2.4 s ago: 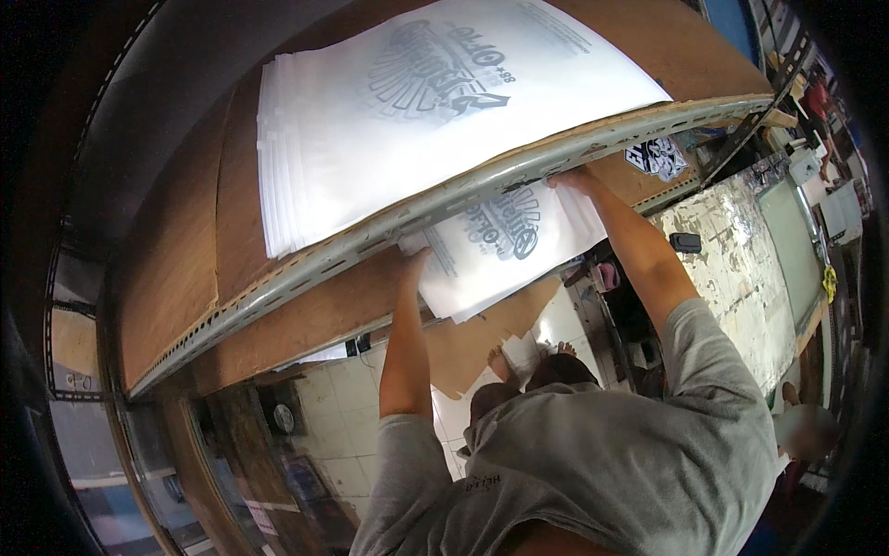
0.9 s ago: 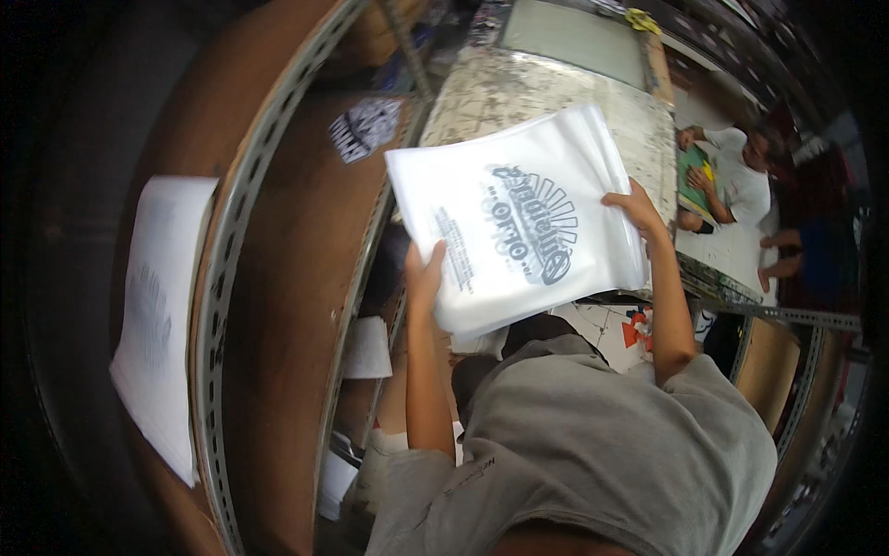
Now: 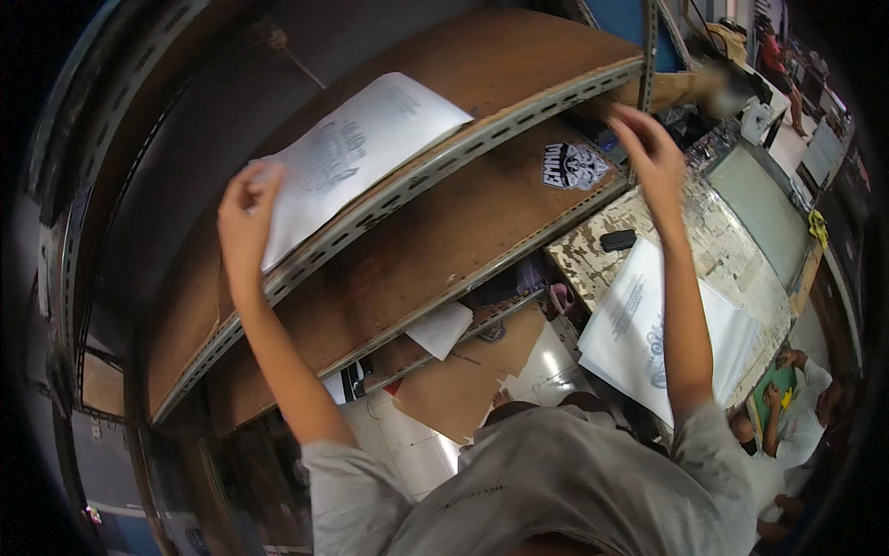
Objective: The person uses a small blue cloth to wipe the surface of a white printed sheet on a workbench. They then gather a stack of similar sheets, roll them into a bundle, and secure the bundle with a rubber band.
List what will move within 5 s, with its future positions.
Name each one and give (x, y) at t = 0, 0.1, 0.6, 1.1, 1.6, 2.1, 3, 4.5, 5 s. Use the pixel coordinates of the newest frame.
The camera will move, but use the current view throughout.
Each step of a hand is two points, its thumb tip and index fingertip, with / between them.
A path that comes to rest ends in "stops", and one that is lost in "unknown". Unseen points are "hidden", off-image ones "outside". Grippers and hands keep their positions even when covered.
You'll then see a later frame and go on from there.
stack of white printed sheets: (347, 153) (347, 153) (327, 169) (344, 186) (648, 273) (668, 285) (723, 213) (650, 347) (699, 306)
left hand: (279, 173)/(265, 169) (252, 185)/(223, 198) (268, 210)/(270, 217) (251, 218)/(263, 224) (566, 246)/(555, 211) (662, 232)/(693, 206) (597, 164)/(528, 140) (601, 338)/(595, 326) (603, 334)/(585, 313)
right hand: (616, 127)/(618, 110) (480, 70)/(495, 66) (393, 121)/(403, 114) (408, 133)/(416, 128) (697, 339)/(710, 324) (631, 379)/(647, 375) (748, 138)/(747, 115) (703, 368)/(715, 370) (729, 298)/(745, 276)

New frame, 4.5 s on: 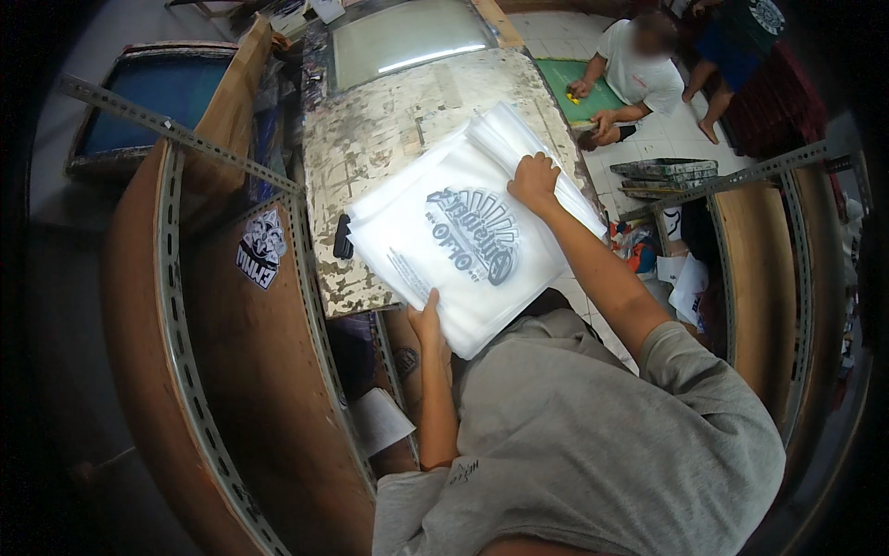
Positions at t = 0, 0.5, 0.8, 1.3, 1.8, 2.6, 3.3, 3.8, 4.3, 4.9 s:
stack of white printed sheets: (469, 234) (445, 196) (345, 157) (436, 115) (464, 186) (486, 199) (475, 215) (475, 214) (439, 123) (450, 149)
left hand: (436, 288)/(423, 285) (432, 291)/(406, 294) (394, 201)/(385, 184) (316, 145)/(305, 130) (482, 89)/(505, 70) (422, 247)/(365, 262) (417, 245)/(401, 257) (421, 253)/(404, 253) (418, 216)/(377, 216) (382, 199)/(370, 208)
right hand: (518, 182)/(527, 168) (455, 160)/(444, 120) (338, 71)/(310, 23) (582, 87)/(585, 70) (389, 289)/(386, 275) (442, 259)/(445, 245) (533, 189)/(544, 187) (538, 186)/(540, 172) (530, 160)/(535, 119) (526, 109)/(519, 95)

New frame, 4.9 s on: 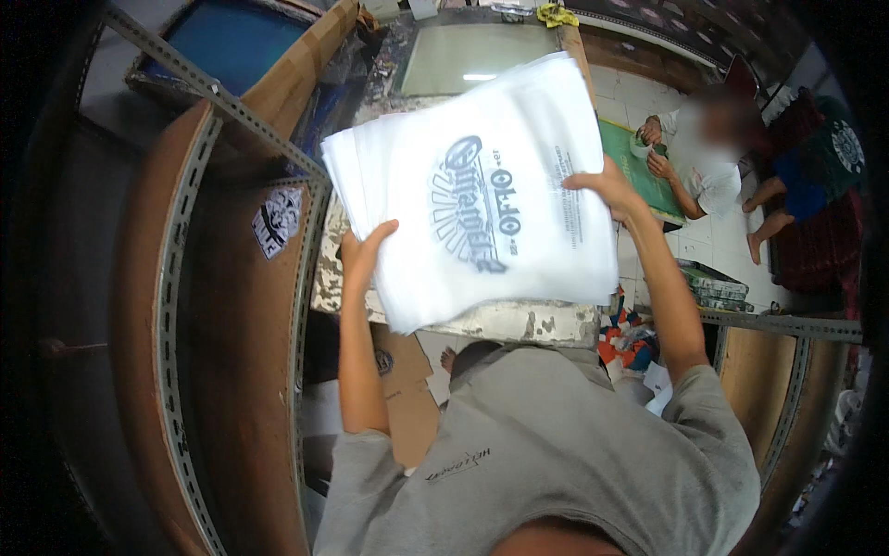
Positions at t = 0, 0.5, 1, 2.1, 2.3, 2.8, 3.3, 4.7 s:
stack of white printed sheets: (475, 197) (491, 257) (490, 254) (466, 259) (465, 264) (463, 263) (461, 269) (430, 189)
left hand: (394, 224)/(384, 225) (417, 275)/(411, 271) (454, 228)/(423, 237) (416, 265)/(361, 253) (485, 242)/(481, 211) (390, 256)/(359, 259) (415, 273)/(403, 275) (474, 256)/(388, 234)
right hand: (563, 184)/(565, 165) (562, 225)/(568, 196) (530, 215)/(541, 213) (490, 252)/(528, 211) (494, 249)/(532, 208) (498, 242)/(528, 211) (504, 247)/(517, 235) (434, 208)/(396, 95)

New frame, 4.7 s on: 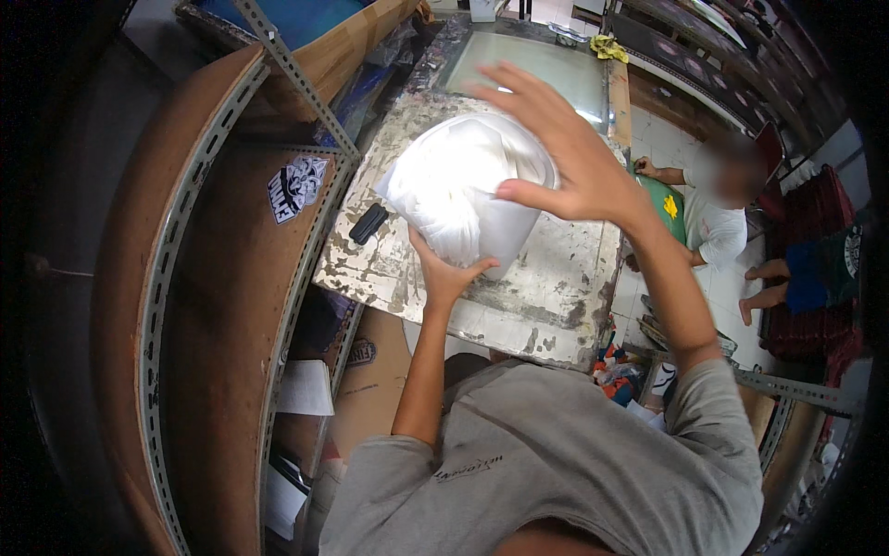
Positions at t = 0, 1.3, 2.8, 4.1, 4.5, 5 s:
stack of white printed sheets: (465, 188) (471, 199) (469, 202) (457, 184) (461, 203) (445, 202)
left hand: (495, 262)/(412, 222) (471, 266)/(405, 223) (464, 265)/(425, 229) (493, 250)/(436, 229) (496, 245)/(429, 220) (490, 240)/(426, 227)
right hand: (488, 205)/(478, 86) (579, 174)/(557, 107) (496, 135)/(473, 71) (473, 277)/(495, 228) (404, 176)/(408, 100) (399, 175)/(407, 104)

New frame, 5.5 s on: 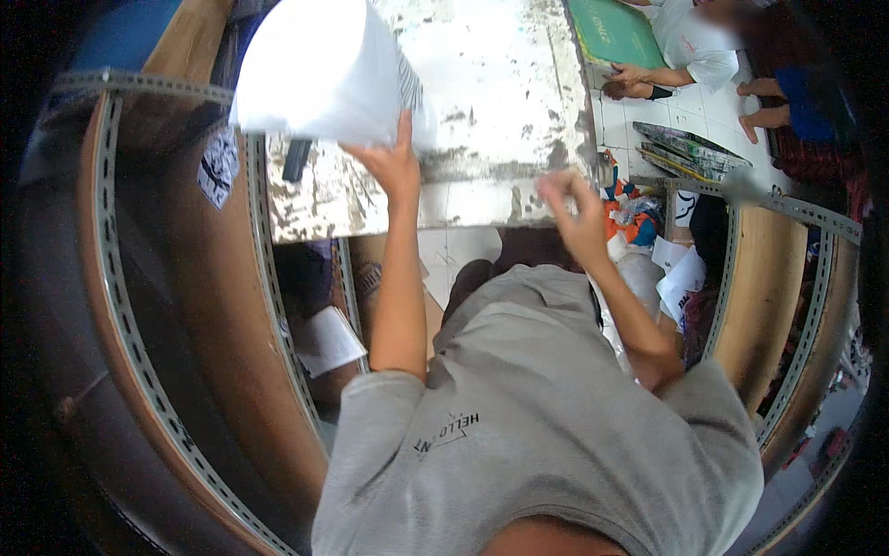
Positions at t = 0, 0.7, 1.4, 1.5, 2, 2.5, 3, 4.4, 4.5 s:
stack of white printed sheets: (333, 81) (366, 90) (399, 101) (403, 86) (356, 49) (341, 76) (334, 64) (349, 78) (350, 82)
left hand: (411, 111)/(339, 131) (402, 84)/(329, 102) (417, 88)/(346, 107) (426, 87)/(354, 98) (423, 99)/(357, 109) (415, 113)/(348, 130) (409, 102)/(330, 124) (417, 118)/(355, 126) (417, 121)/(351, 132)
right hand: (547, 190)/(545, 180) (493, 205)/(501, 198) (455, 207)/(459, 200) (462, 203)/(467, 198) (480, 324)/(427, 306) unknown

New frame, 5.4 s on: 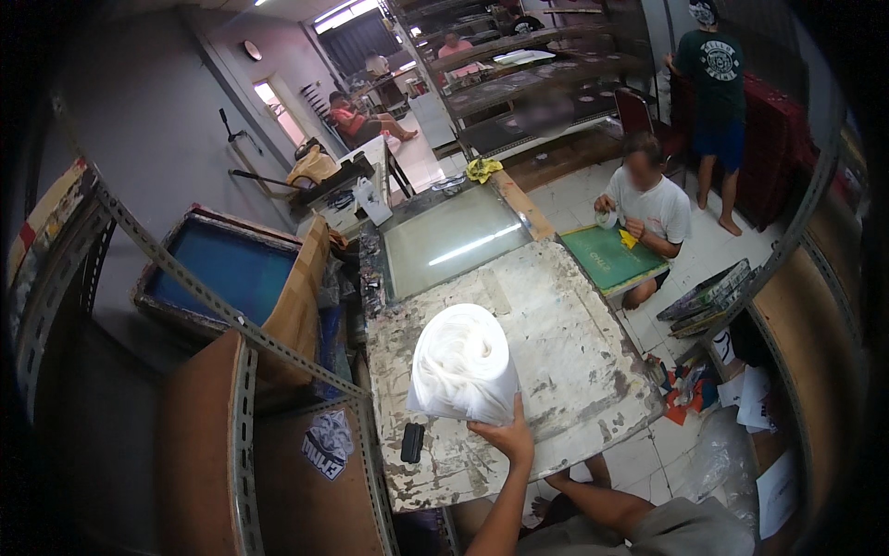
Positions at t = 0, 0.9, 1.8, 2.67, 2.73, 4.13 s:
stack of white printed sheets: (465, 368) (449, 376) (469, 340) (461, 338) (459, 337) (449, 353)
green rubber band: hidden (743, 508) (483, 376) (476, 372) (477, 372) hidden
left hand: (518, 395)/(470, 409) (505, 399)/(457, 416) (527, 395)/(486, 389) (529, 397)/(496, 387) (528, 398)/(496, 387) (439, 339)/(440, 335)
right hand: (532, 467)/(537, 466) (780, 497)/(767, 516) (417, 402)/(481, 293) (449, 377)/(462, 311) (453, 377)/(464, 312) (473, 394)/(452, 349)

